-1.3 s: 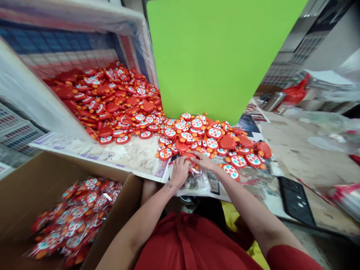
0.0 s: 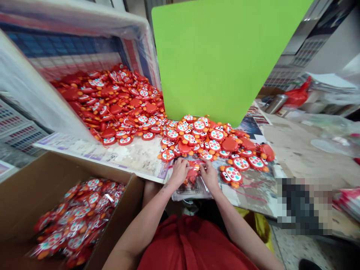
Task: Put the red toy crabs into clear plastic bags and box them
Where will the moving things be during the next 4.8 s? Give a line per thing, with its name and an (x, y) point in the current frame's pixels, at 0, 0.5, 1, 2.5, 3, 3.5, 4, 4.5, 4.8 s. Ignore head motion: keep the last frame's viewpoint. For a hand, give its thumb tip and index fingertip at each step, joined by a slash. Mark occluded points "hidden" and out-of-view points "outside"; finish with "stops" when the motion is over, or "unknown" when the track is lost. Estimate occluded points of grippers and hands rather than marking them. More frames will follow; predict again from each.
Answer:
red toy crab: (193, 171) (194, 182) (191, 179) (191, 178) (193, 177) (195, 176) (195, 175) (122, 192) (71, 204)
clear plastic bag: (192, 181) (192, 182) (190, 177) (190, 178) (191, 177) (191, 177) (191, 178) (119, 195) (67, 208)
left hand: (190, 168)/(189, 169) (193, 166)/(192, 164) (185, 166)/(183, 168) (182, 167)/(182, 167) (184, 166)/(183, 166) (179, 165)/(180, 163) (183, 164)/(180, 159) unknown
right hand: (202, 165)/(201, 159) (201, 163)/(200, 158) (204, 160)/(204, 155) (245, 162)/(239, 159) (200, 162)/(197, 161) (204, 163)/(200, 160) (203, 164)/(202, 167) (207, 163)/(204, 162) (204, 168)/(203, 166)

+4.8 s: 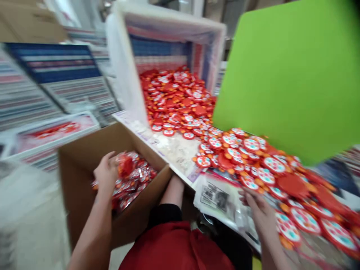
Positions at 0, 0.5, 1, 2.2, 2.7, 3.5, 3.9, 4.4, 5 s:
red toy crab: (287, 229) (287, 229) (287, 229) (268, 206) (246, 179) (225, 166) (239, 184) (265, 187) (244, 176)
left hand: (114, 161)/(113, 152) (155, 173)/(153, 160) (212, 215)/(220, 196) (275, 203)/(270, 196) (244, 175)/(240, 171) (219, 163)/(219, 159) (234, 177)/(230, 172) (224, 181)/(225, 181) (227, 191)/(227, 190)
right hand: (245, 193)/(242, 189) (246, 197)/(245, 192) (231, 232)/(220, 210) (271, 212)/(275, 196) (326, 238)/(322, 219) (304, 221)/(290, 202) (261, 211)/(271, 185) (261, 194)/(266, 185) (247, 180)/(250, 172)

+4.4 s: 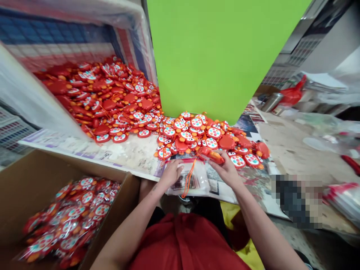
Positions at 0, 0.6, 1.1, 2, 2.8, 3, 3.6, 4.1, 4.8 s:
red toy crab: (211, 155) (197, 153) (190, 167) (189, 176) (189, 178) (189, 178) (189, 178) (188, 175) (191, 178)
left hand: (184, 165)/(186, 164) (191, 171)/(191, 170) (191, 167)/(190, 167) (183, 159)/(184, 158) (154, 216)/(155, 214) unknown
right hand: (209, 162)/(211, 153) (199, 155)/(200, 148) (196, 154)/(194, 159) (200, 159)/(198, 154) (237, 200)/(234, 197) unknown

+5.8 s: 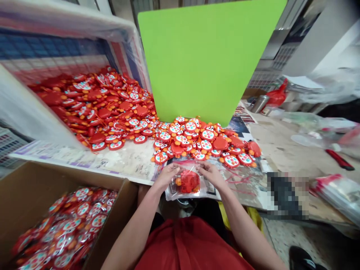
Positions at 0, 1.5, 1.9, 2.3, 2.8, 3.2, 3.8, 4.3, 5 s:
red toy crab: (220, 143) (221, 144) (231, 140) (212, 151) (194, 163) (186, 163) (187, 169) (185, 180) (187, 184)
left hand: (182, 168)/(181, 168) (162, 186)/(158, 168) (186, 201)/(186, 179) (182, 173)/(181, 171) (184, 172)/(182, 163) (184, 172)/(185, 171) (184, 168)/(185, 170) (179, 166)/(177, 165) (183, 170)/(186, 166)
right hand: (198, 167)/(196, 164) (218, 145)/(228, 138) (233, 141)/(240, 141) (214, 151)/(216, 144) (198, 161)/(195, 153) (183, 159)/(182, 156) (194, 165)/(190, 160) (195, 160)/(193, 155) (183, 162)/(178, 155)

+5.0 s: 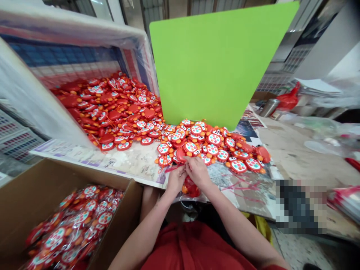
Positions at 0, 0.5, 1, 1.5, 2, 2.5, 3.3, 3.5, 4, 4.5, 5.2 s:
red toy crab: (192, 187) (193, 188) (192, 187) (193, 188) (196, 186) (116, 173) hidden hidden hidden hidden hidden
clear plastic bag: (189, 187) (190, 189) (190, 185) (191, 187) (192, 187) (110, 177) hidden hidden hidden hidden hidden
red toy crab: (205, 158) (205, 158) (205, 158) (205, 158) (205, 158) (202, 157) (226, 149) (222, 154) (211, 159) (208, 160) (199, 173)
clear plastic bag: hidden hidden hidden hidden hidden (189, 182) (189, 182) (193, 180) (195, 182) stops
left hand: (188, 172)/(191, 169) (187, 172)/(193, 171) (184, 173)/(184, 172) (186, 174)/(184, 172) (183, 173)/(186, 176) (93, 177)/(87, 165) (187, 185)/(189, 179) (195, 176)/(197, 175) (196, 174)/(194, 173) (199, 176)/(198, 174) (197, 172)/(198, 172)
right hand: (188, 165)/(183, 158) (187, 167)/(182, 162) (244, 178)/(239, 176) (201, 173)/(200, 171) (209, 172)/(206, 174) (199, 161)/(195, 149) (226, 150)/(234, 145) (222, 155)/(227, 147) (213, 158)/(216, 153) (212, 159)/(215, 155) (207, 168)/(205, 166)

